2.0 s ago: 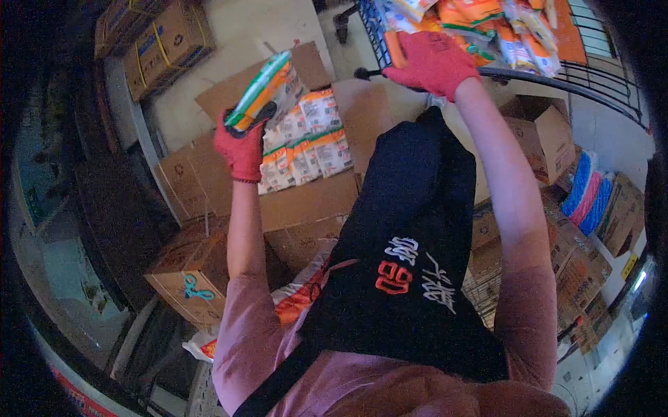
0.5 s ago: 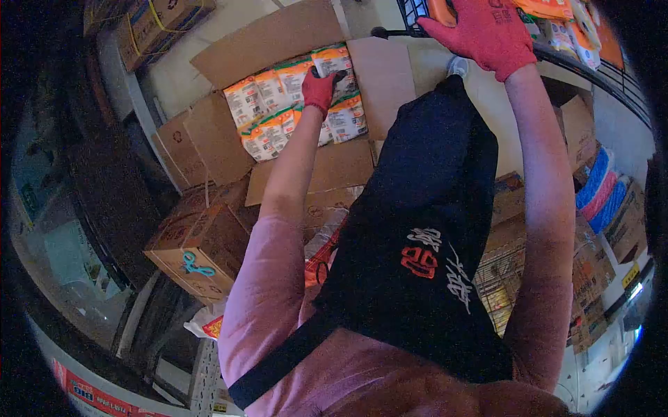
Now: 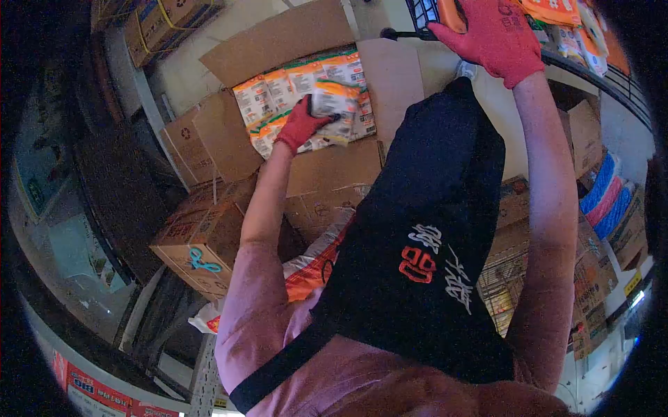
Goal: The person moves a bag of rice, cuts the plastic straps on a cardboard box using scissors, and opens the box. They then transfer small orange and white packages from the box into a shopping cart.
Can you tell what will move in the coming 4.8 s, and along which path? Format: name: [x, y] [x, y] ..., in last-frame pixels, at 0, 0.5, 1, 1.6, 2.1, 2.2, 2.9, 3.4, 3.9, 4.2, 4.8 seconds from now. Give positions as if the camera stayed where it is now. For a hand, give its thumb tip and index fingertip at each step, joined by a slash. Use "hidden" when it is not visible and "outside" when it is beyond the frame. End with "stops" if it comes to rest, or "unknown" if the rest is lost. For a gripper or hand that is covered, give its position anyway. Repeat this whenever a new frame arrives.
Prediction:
orange and white packages: [334, 101] [344, 121] [351, 122] hidden hidden hidden hidden hidden hidden hidden hidden
orange and white packages: hidden hidden hidden hidden hidden hidden [274, 134] [289, 137] outside hidden hidden
left hand: [328, 115]/[311, 91] [346, 117]/[329, 100] [353, 129]/[339, 105] unknown
right hand: [438, 27]/[460, 8] [438, 23]/[462, 5] [437, 23]/[462, 8] [445, 24]/[458, 8] [437, 21]/[454, 4] [433, 21]/outside [431, 22]/[453, 6] [433, 19]/[458, 8] [437, 18]/[453, 4] [433, 21]/[453, 4] [426, 14]/[453, 2]

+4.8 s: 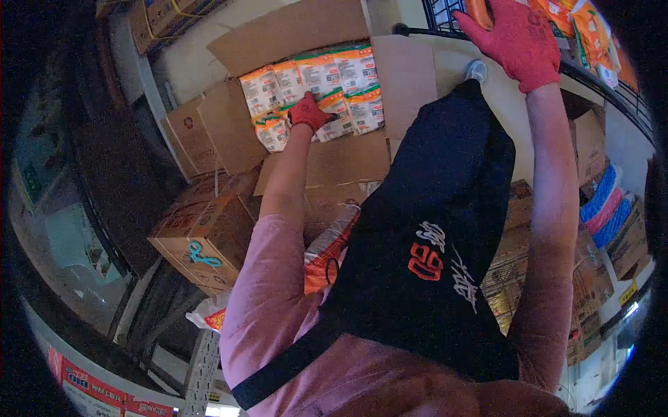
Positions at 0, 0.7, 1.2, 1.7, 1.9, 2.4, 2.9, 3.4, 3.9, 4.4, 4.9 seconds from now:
orange and white packages: [331, 115] [351, 117] [363, 109] [363, 108] [364, 110] [333, 97] hidden hidden hidden hidden hidden
orange and white packages: hidden hidden [357, 65] [357, 65] [357, 65] [357, 65] [357, 65] [357, 65] [352, 70] [330, 111] [330, 111]
left hand: [335, 117]/[308, 93] [350, 107]/[333, 92] [366, 104]/[351, 94] [362, 98]/[349, 89] [366, 95]/[351, 86] [329, 95]/[313, 89] unknown

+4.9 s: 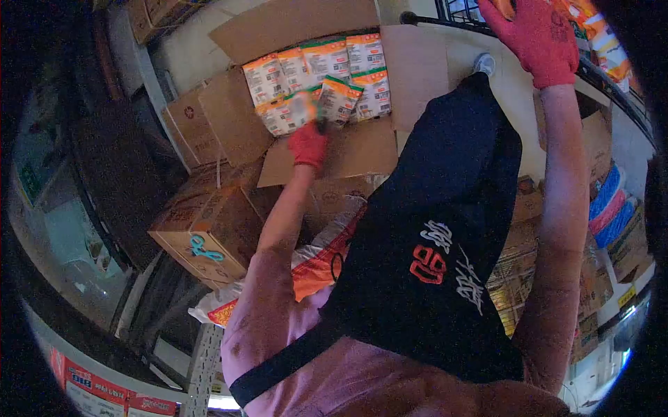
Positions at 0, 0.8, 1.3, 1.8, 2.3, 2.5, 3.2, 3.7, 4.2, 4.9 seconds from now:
orange and white packages: [338, 101] [348, 107] [335, 67] hidden hidden hidden hidden hidden hidden hidden
orange and white packages: hidden hidden hidden hidden [263, 76] [263, 76] [264, 74] [277, 78] [328, 107] [328, 107]
left hand: [330, 126]/[317, 124] [349, 100]/[327, 85] [334, 75]/[312, 60] unknown
right hand: [485, 3]/outside [486, 2]/outside [488, 2]/outside [499, 2]/outside outside outside [484, 0]/outside [489, 1]/outside [483, 3]/outside outside

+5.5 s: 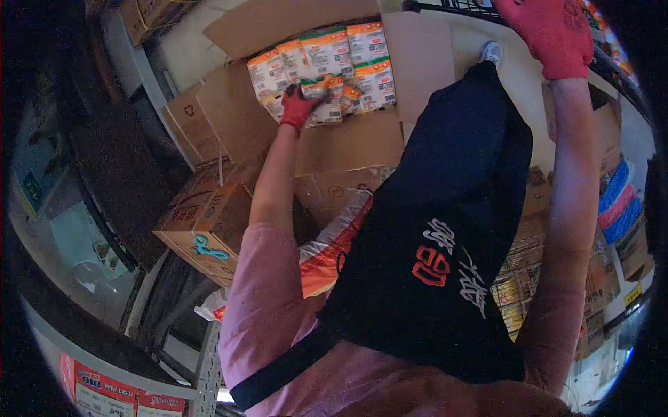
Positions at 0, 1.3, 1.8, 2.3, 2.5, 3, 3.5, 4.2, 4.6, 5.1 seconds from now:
orange and white packages: [326, 100] [332, 99] outside hidden hidden hidden hidden hidden hidden hidden
orange and white packages: [327, 52] [327, 52] [327, 52] [327, 52] [327, 52] [327, 52] [338, 55] [370, 63] [340, 16] hidden
left hand: [322, 96]/[302, 82] [344, 105]/[316, 88] outside unknown

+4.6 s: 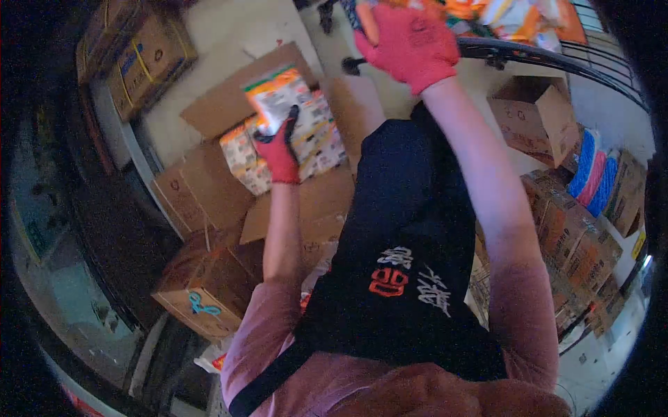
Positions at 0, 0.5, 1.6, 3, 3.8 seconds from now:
orange and white packages: hidden hidden [302, 157] [315, 146] hidden

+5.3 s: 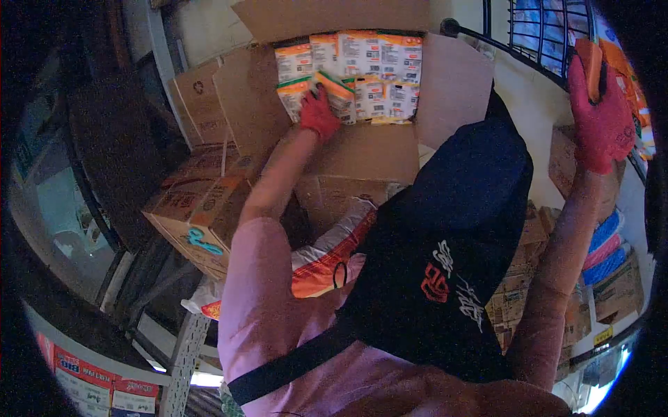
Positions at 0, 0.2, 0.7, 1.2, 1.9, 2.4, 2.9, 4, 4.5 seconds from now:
orange and white packages: [313, 97] [319, 101] [330, 102] [337, 104] [365, 91] hidden hidden hidden hidden
left hand: [337, 115]/[314, 83] [347, 103]/[314, 74] [339, 103]/[315, 76] [339, 120]/[326, 90] [357, 108]/[330, 83] unknown
right hand: [569, 60]/[602, 55] [568, 59]/[603, 57] [570, 63]/[599, 56] [575, 62]/[597, 60] [582, 68]/[600, 73] [574, 66]/[590, 76] unknown

